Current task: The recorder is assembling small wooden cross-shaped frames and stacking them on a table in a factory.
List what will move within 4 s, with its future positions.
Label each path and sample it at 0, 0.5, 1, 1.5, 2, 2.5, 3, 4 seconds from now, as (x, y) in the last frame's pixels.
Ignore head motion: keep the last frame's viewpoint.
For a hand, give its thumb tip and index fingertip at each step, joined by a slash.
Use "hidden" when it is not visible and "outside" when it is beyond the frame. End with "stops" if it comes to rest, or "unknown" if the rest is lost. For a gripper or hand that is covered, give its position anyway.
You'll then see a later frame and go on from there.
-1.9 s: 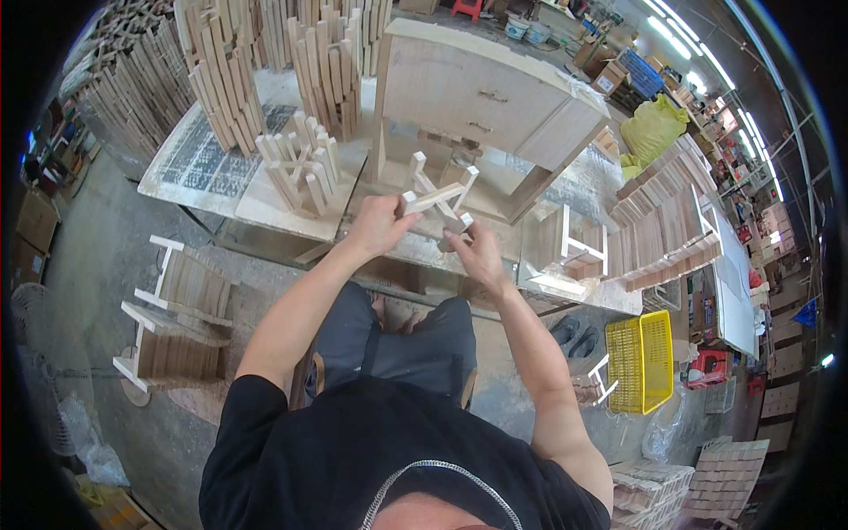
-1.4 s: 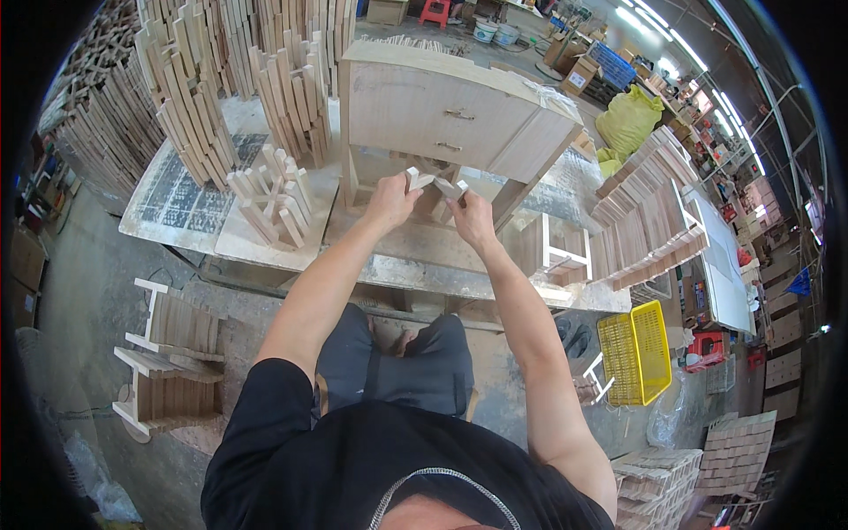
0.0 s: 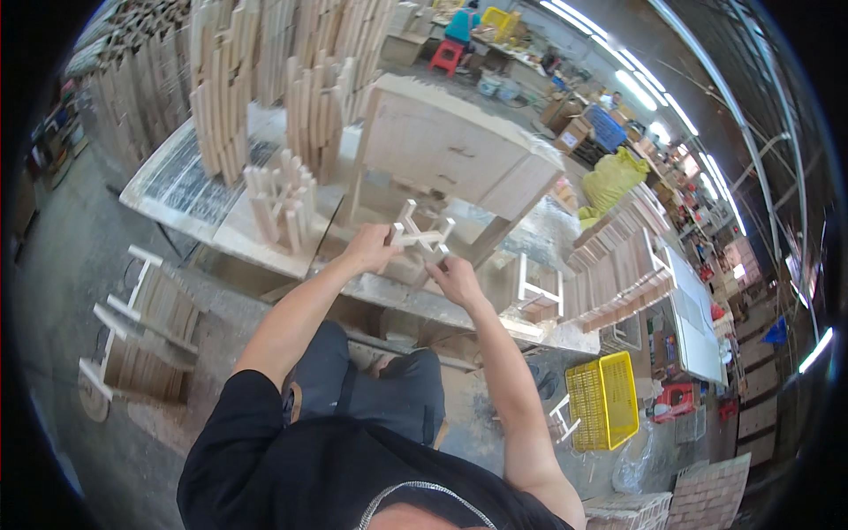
wooden cross-shaped frame: (421, 238) (369, 233) (299, 156) (291, 168) (292, 183) (274, 189) (281, 183) (279, 181)
left hand: (400, 245)/(393, 237) (292, 233)/(287, 228) (292, 232)/(273, 207) (292, 235)/(270, 211) (293, 239)/(270, 214) (280, 242)/(265, 207) (237, 195)/(255, 195) (238, 195)/(256, 192)
right hand: (429, 268)/(439, 267) (406, 253)/(409, 236) (334, 148)/(338, 145) (317, 156)/(321, 153) (318, 174)/(323, 172) (305, 185)/(314, 180) stops

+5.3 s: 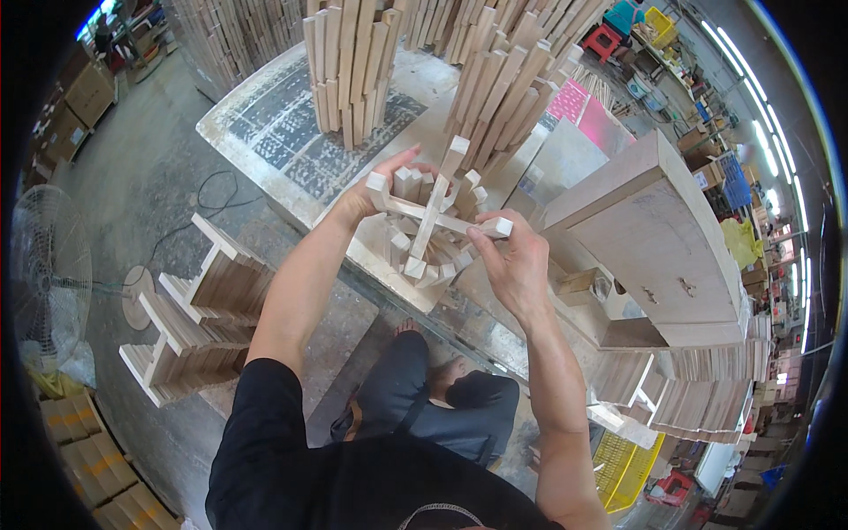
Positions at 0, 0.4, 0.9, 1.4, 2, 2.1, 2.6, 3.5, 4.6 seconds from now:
short stack of nested wooden cross frames: (431, 236) (431, 236) (431, 236) (431, 236) (431, 236) (431, 236) (432, 234) (442, 230) (298, 185)
left hand: (411, 143)/(443, 173) (416, 143)/(440, 177) (420, 143)/(437, 178) (415, 143)/(435, 177) (432, 277)/(380, 211) (431, 270)/(381, 208) (414, 260)/(377, 209) (421, 272)/(392, 222) (306, 268)/(291, 223)
right hand: (474, 233)/(483, 221) (476, 224)/(485, 214) (490, 223)/(496, 219) (484, 223)/(490, 221) (503, 204)/(498, 207) (496, 203)/(491, 203) (433, 267)/(481, 199) (427, 269)/(480, 229) (484, 137)/(547, 118)

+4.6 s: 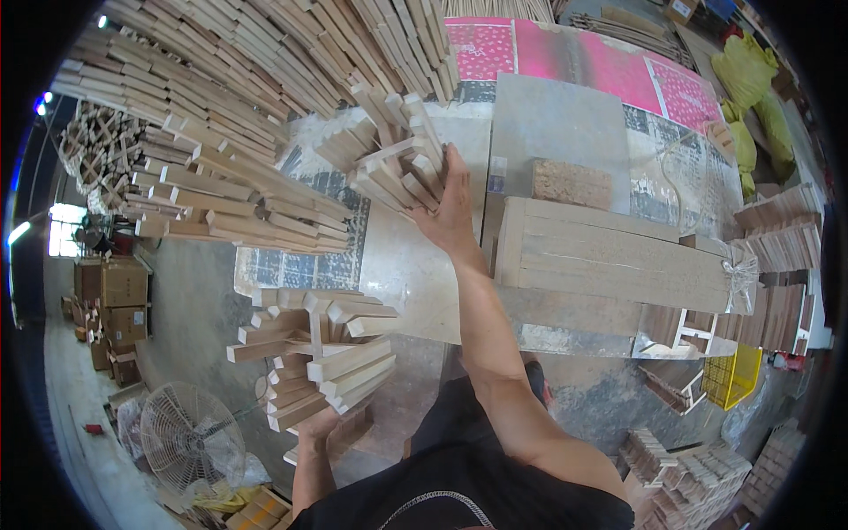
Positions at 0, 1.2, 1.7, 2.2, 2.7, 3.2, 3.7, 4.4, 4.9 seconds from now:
short stack of nested wooden cross frames: (318, 351) (275, 88) (312, 89) (327, 98) (305, 106) (298, 109) (303, 108) (344, 270) (384, 280)
left hand: (352, 389)/(332, 363) (249, 152)/(230, 110) (275, 141)/(278, 120) (269, 126)/(288, 108) (250, 130)/(262, 120) (255, 149)/(270, 133) (278, 149)/(289, 128) (316, 330)/(303, 287) (382, 312)/(358, 289)
right hand: (418, 200)/(455, 146) (418, 200)/(443, 144) (418, 200)/(448, 146) (415, 202)/(443, 147) (407, 204)/(431, 146) (410, 202)/(436, 148) (410, 202)/(437, 147) (437, 223)/(460, 181) (476, 334)/(475, 294)

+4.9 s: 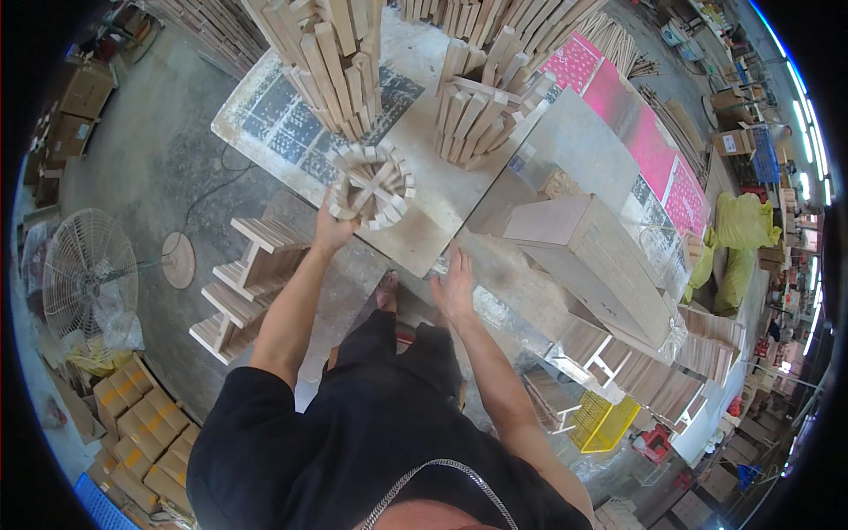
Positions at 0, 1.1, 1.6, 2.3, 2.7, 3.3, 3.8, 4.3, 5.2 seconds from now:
taller stack of nested wooden cross frames: (485, 103) (483, 99) (476, 97) (480, 121) (481, 122) (483, 124) (483, 125) (488, 130) (489, 137)
left hand: (358, 215)/(346, 183) (474, 136)/(435, 89) (461, 141)/(430, 95) (440, 165)/(435, 116) (446, 167)/(438, 113) (450, 169)/(431, 112) (445, 169)/(425, 116) (324, 198)/(315, 169) (364, 226)/(356, 181)
right hand: (438, 276)/(455, 241) (519, 138)/(520, 126) (502, 136)/(503, 128) (447, 183)/(506, 167) (454, 169)/(521, 150) (453, 166)/(522, 152) (456, 172)/(519, 155) (462, 169)/(523, 155) (471, 179)/(534, 168)

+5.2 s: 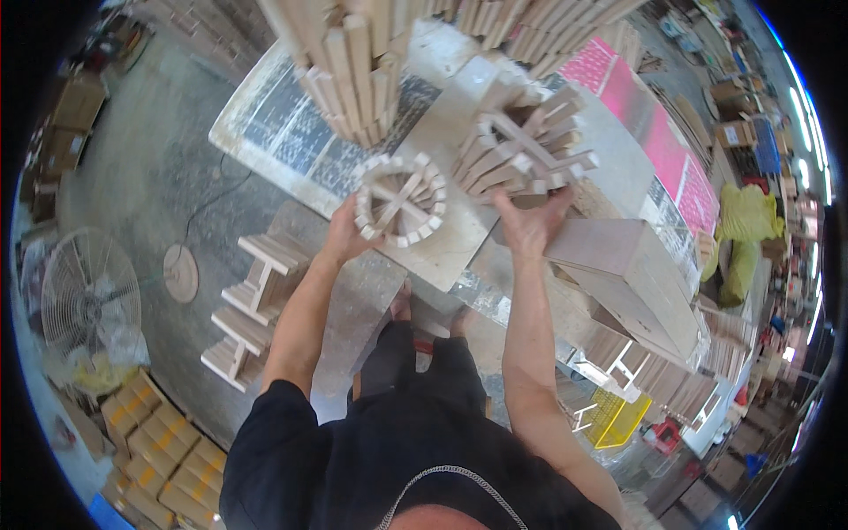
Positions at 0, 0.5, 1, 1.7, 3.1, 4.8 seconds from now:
short stack of nested wooden cross frames: (400, 200) (401, 201) (403, 206) (388, 212) (524, 49) (507, 64)
taller stack of nested wooden cross frames: (523, 146) (519, 145) (526, 148) (523, 149) (499, 155) (490, 157)
left hand: (384, 238)/(373, 191) (388, 241)/(373, 190) (395, 240)/(373, 191) (381, 250)/(362, 212) (438, 50)/(457, 23) (461, 58)/(500, 36)
right hand: (500, 188)/(564, 176) (502, 181)/(566, 166) (512, 175)/(574, 162) (503, 186)/(564, 169) (476, 174)/(539, 155) (476, 180)/(536, 160)

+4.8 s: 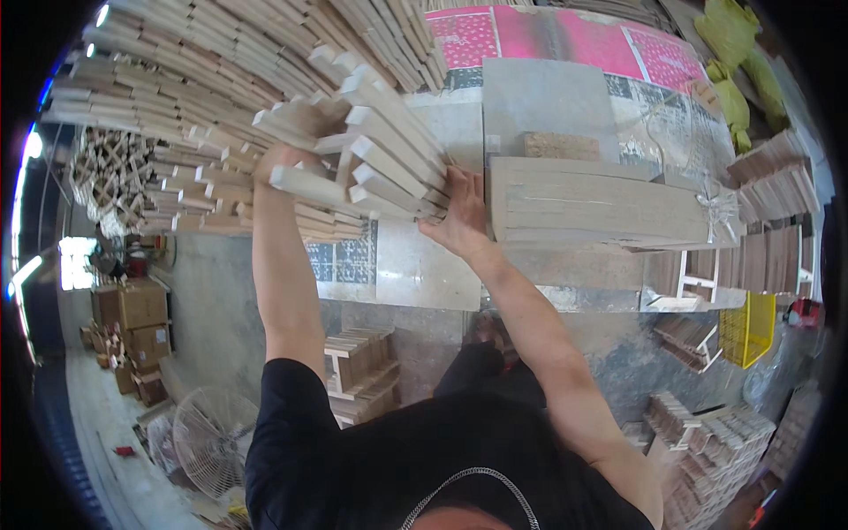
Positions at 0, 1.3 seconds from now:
short stack of nested wooden cross frames: (344, 139) (394, 113)
left hand: (332, 152)/(344, 113) (328, 138)/(364, 120)
right hand: (425, 215)/(450, 167) (436, 150)/(448, 98)

